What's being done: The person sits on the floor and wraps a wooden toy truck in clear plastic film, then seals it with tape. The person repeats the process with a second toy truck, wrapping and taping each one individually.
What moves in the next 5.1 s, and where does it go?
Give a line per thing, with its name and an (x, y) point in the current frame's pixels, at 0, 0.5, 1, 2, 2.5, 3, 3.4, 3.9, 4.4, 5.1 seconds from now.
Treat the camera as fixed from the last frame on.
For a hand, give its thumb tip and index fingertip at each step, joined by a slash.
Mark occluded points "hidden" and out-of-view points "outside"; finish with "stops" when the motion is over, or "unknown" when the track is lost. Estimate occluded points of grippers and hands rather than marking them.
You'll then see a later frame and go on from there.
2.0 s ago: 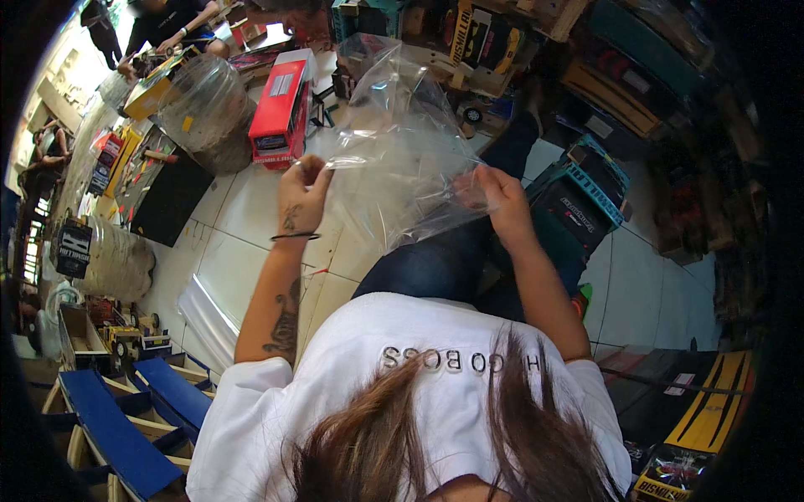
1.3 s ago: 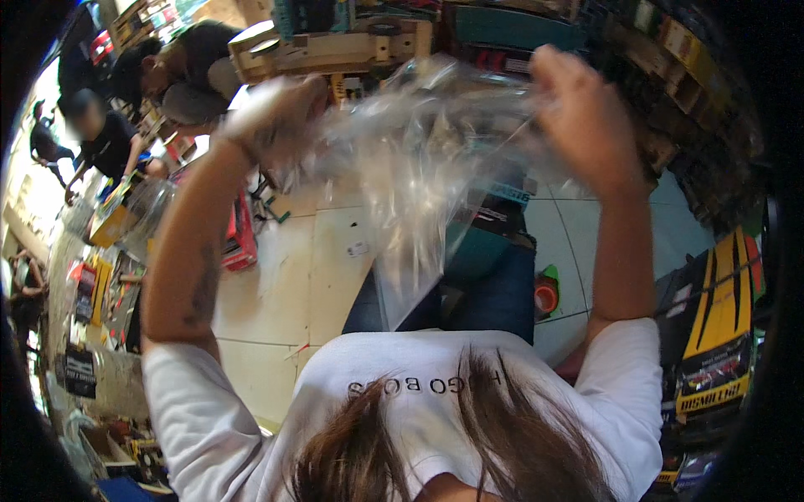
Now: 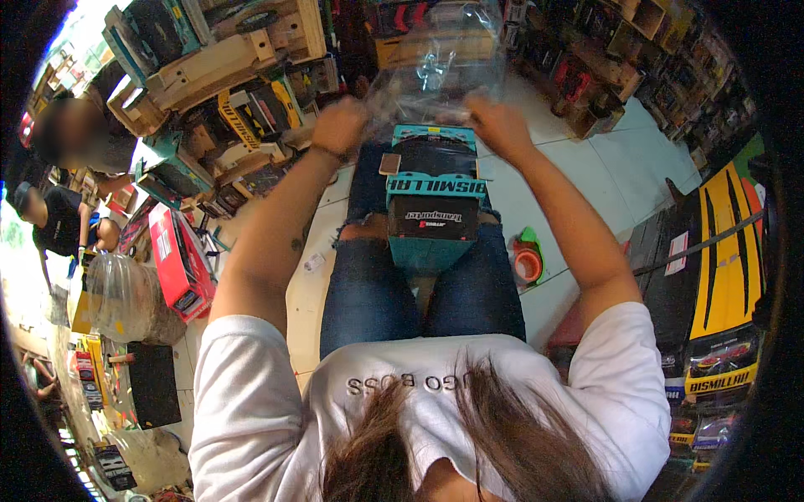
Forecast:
clear plastic bag: (437, 78) (453, 157) (489, 186) (492, 202) (484, 209) (383, 197) (381, 230) (393, 264) (398, 245) (395, 235)
teal wooden toy truck: (433, 195) (433, 195) (439, 193) (481, 209) (484, 217) (391, 202) (401, 240) (409, 256) (416, 261) (422, 251)
left hand: (374, 114)/(366, 111) (359, 234)/(358, 234) (349, 241)/(357, 236) (404, 189)/(405, 195) (407, 192)/(398, 182) (439, 289)/(404, 236) (409, 319)/(413, 298) (308, 209)/(284, 146) (250, 192)/(244, 182) (455, 182)/(442, 147)
right hand: (469, 114)/(477, 104) (484, 240)/(486, 233) (474, 252)/(470, 238) (494, 220)/(488, 224) (506, 232)/(500, 241) (422, 170)/(424, 186) (358, 271)/(381, 251) (494, 207)/(512, 213) (550, 166)/(534, 167) (518, 208)/(516, 213)

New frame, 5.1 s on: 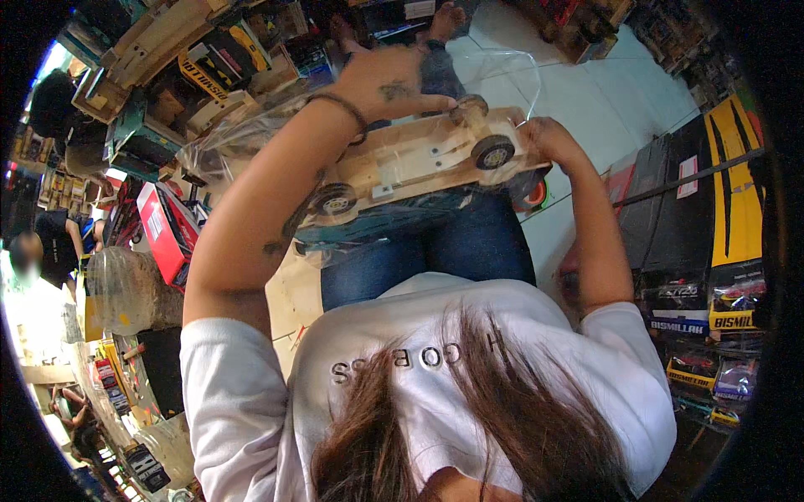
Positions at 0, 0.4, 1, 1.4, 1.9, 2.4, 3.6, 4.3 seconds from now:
clear plastic bag: (383, 163) (394, 155) (397, 157) (371, 147) (391, 153) (390, 133) (395, 138) (336, 148)
teal wooden toy truck: (415, 176) (413, 174) (425, 174) (386, 179) (386, 179) (386, 179) (388, 175) (291, 115)
left hand: (440, 96)/(421, 64) (451, 76)/(437, 79) (477, 77)/(461, 69) (480, 85)/(465, 78) (449, 59)/(439, 53) (312, 135)/(312, 60) (361, 87)/(357, 76) (317, 162)/(323, 136)
right hand: (513, 126)/(513, 133) (526, 201)/(508, 112) (510, 224)/(519, 176) (524, 206)/(518, 198) (575, 187)/(566, 195) (532, 50)/(522, 66) (455, 147)/(438, 78) (432, 170)/(409, 91)

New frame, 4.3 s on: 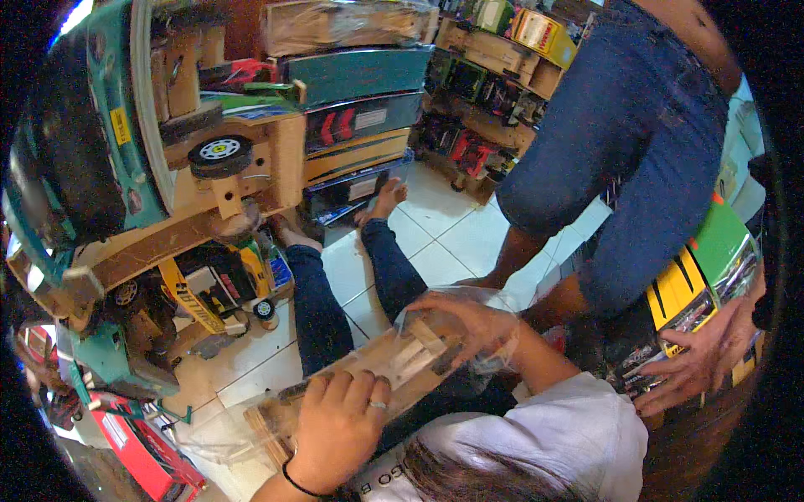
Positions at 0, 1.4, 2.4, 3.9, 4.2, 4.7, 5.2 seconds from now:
clear plastic bag: (371, 383) (266, 399) (271, 401) (429, 379) (447, 370) (459, 359) (473, 363)
teal wooden toy truck: (371, 383) (248, 403) (247, 408) (453, 398) (480, 380) (484, 382) (500, 379)
left hand: (378, 408)/(377, 384) (262, 407)/(254, 404) (274, 401)/(267, 393) (422, 373)/(418, 372) (449, 367)/(436, 340) (486, 291)/(473, 284) (495, 330)/(496, 318)
right hand: (450, 375)/(411, 309) (363, 396)/(303, 342) (373, 393)/(313, 335) (511, 371)/(475, 302) (501, 354)/(477, 293) (510, 362)/(477, 296) (556, 261)/(526, 278)

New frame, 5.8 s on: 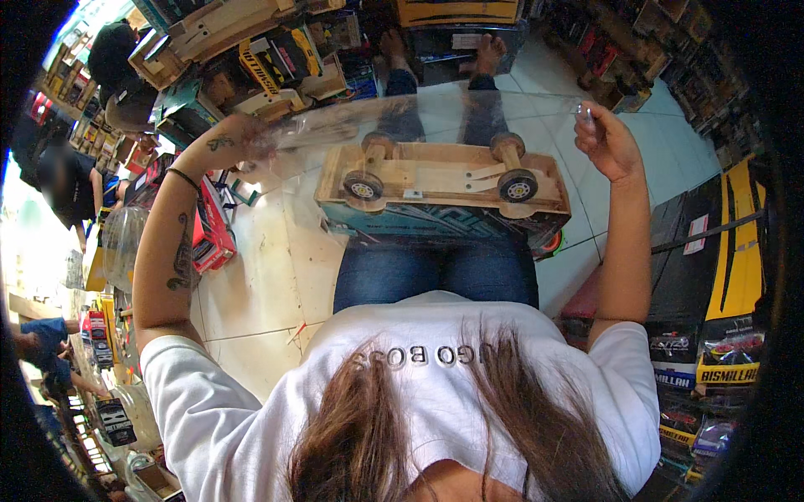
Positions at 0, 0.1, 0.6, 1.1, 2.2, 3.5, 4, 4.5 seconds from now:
clear plastic bag: (421, 163) (424, 153) (445, 159) (444, 153) (417, 104) (387, 134) (367, 169) (359, 172)
teal wooden toy truck: (440, 195) (440, 191) (460, 169) (455, 166) (453, 127) (403, 144) (385, 171) (388, 177)
left hand: (273, 158)/(268, 144) (263, 137)/(254, 124) (296, 96)/(287, 34) (446, 104)/(437, 98) (230, 126)/(237, 132) (307, 111)/(320, 108) (287, 143)/(308, 132) (287, 149)/(311, 139)
right hand: (595, 97)/(585, 107) (613, 98)/(607, 104) (570, 153)/(562, 130) (521, 190)/(521, 119) outside/(610, 20) (446, 60)/(428, 20) (448, 192)/(468, 184) (379, 169)/(421, 117)

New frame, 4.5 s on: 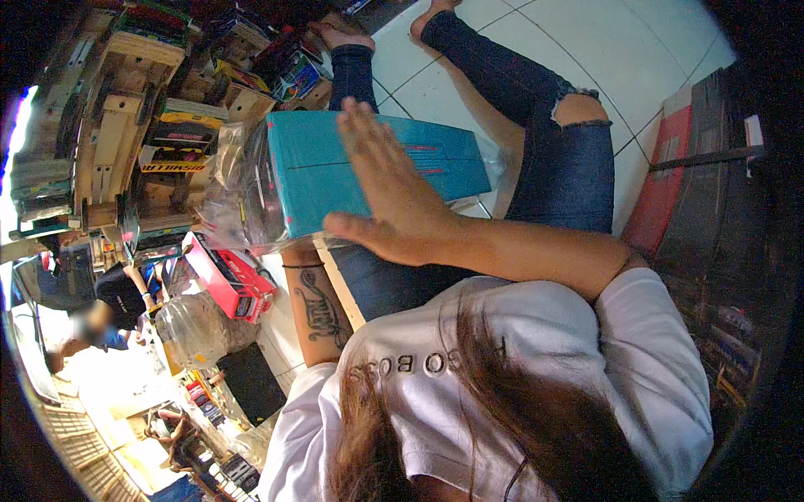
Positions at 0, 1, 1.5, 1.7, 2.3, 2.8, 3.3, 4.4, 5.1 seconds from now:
clear plastic bag: (339, 176) (323, 168) (399, 159) (395, 174) (365, 165) (354, 154) (332, 168) (316, 187) (300, 195)
teal wooden toy truck: (371, 169) (334, 163) (431, 154) (441, 155) (404, 158) (408, 135) (393, 148) (369, 161) (363, 169)
left hand: (254, 199)/(273, 172) (250, 206)/(272, 174) (299, 209)/(332, 157) (306, 207)/(339, 155) (289, 184)/(329, 146) (301, 225)/(285, 185) (482, 170)/(397, 97) (367, 188)/(335, 138) (390, 188)/(350, 145)
right hand: (323, 222)/(350, 113) (403, 116)/(398, 93) outside (532, 16)/(537, 7) (378, 96)/(323, 59) (376, 47)/(385, 23) (366, 70)/(390, 38) (402, 102)/(363, 81) (408, 112)/(363, 87)

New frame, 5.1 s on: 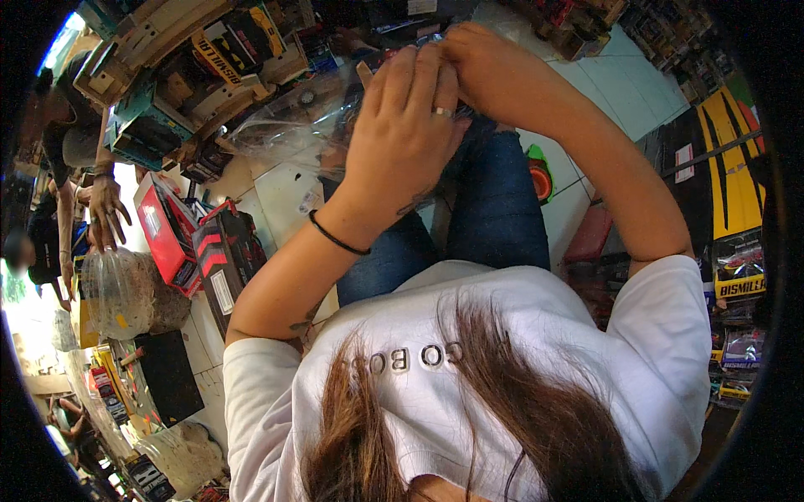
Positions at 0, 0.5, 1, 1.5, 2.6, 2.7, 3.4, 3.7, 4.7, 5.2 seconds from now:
clear plastic bag: (358, 113) (382, 104) (376, 97) (358, 111) (390, 104) (393, 104) (382, 97) (361, 107) (346, 114) (370, 100)
teal wooden toy truck: (421, 107) (429, 95) (419, 90) (411, 104) (430, 93) (432, 93) (417, 91) (414, 100) (404, 100) (421, 86)
left hand: (449, 116)/(439, 76) (430, 125)/(436, 89) (460, 150)/(466, 100) (458, 127)/(425, 73) (433, 123)/(427, 86) (426, 122)/(425, 85) (457, 158)/(463, 102) (450, 149)/(436, 90) (432, 115)/(420, 98) (431, 123)/(427, 94)
right hand: (461, 83)/(438, 58) (551, 153)/(581, 130) (502, 41)/outside (434, 61)/(444, 51) (569, 107)/(588, 94) (552, 153)/(581, 143) (484, 30)/(485, 9) (431, 56)/(438, 47) (452, 84)/(445, 73) (542, 180)/(561, 177)

